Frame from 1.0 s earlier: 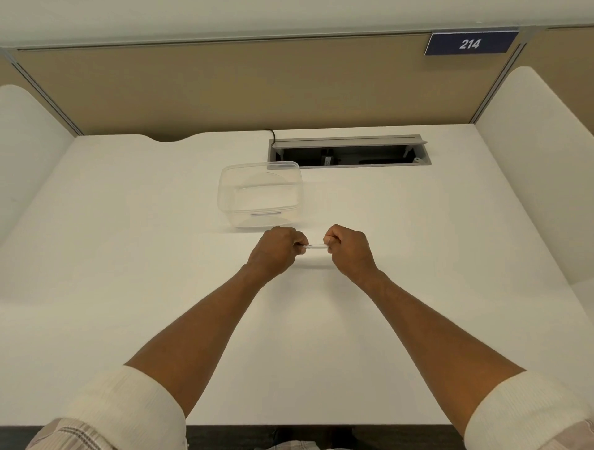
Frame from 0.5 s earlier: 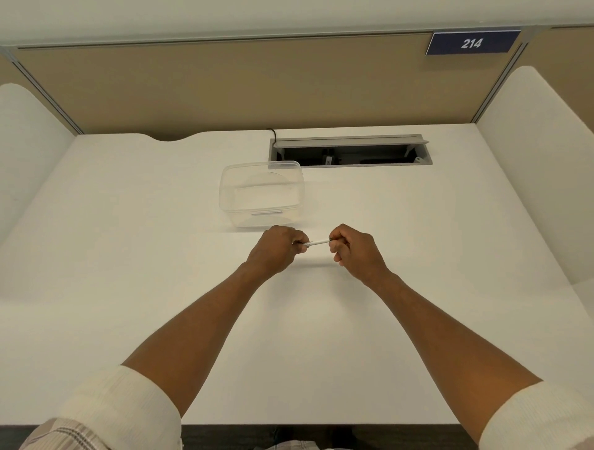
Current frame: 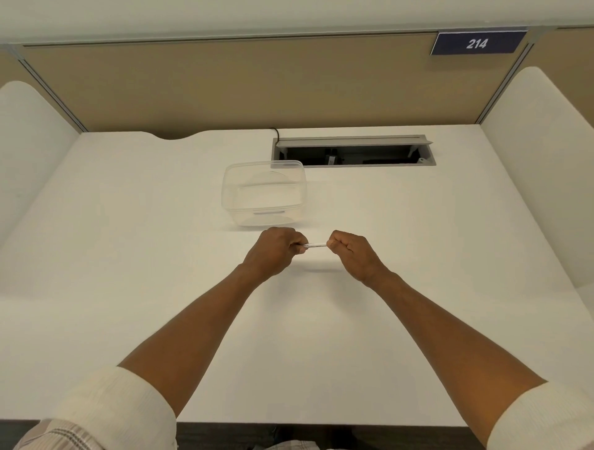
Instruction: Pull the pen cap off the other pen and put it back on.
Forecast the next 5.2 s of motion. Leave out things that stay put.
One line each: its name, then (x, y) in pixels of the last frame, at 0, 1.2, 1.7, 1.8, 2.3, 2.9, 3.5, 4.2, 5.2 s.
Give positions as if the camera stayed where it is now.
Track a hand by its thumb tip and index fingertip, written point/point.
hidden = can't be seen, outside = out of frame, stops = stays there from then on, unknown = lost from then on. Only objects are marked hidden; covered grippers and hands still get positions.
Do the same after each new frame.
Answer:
white pen with black cap: (313, 246) (312, 253) (315, 251) (314, 249) (314, 252) (312, 252) (313, 249) (326, 253) (343, 249)
left hand: (299, 247)/(302, 250) (298, 257)/(299, 257) (300, 254)/(299, 253) (301, 254)/(299, 253) (301, 257)/(300, 254) (301, 257)/(299, 255) (300, 251)/(298, 250) (313, 259)/(329, 242) (325, 273)/(320, 243)
right hand: (332, 242)/(341, 254) (331, 247)/(337, 259) (332, 246)/(338, 258) (334, 240)/(336, 258) (332, 247)/(340, 260) (333, 251)/(336, 261) (331, 250)/(337, 258) (336, 267)/(338, 275) (343, 269)/(354, 273)

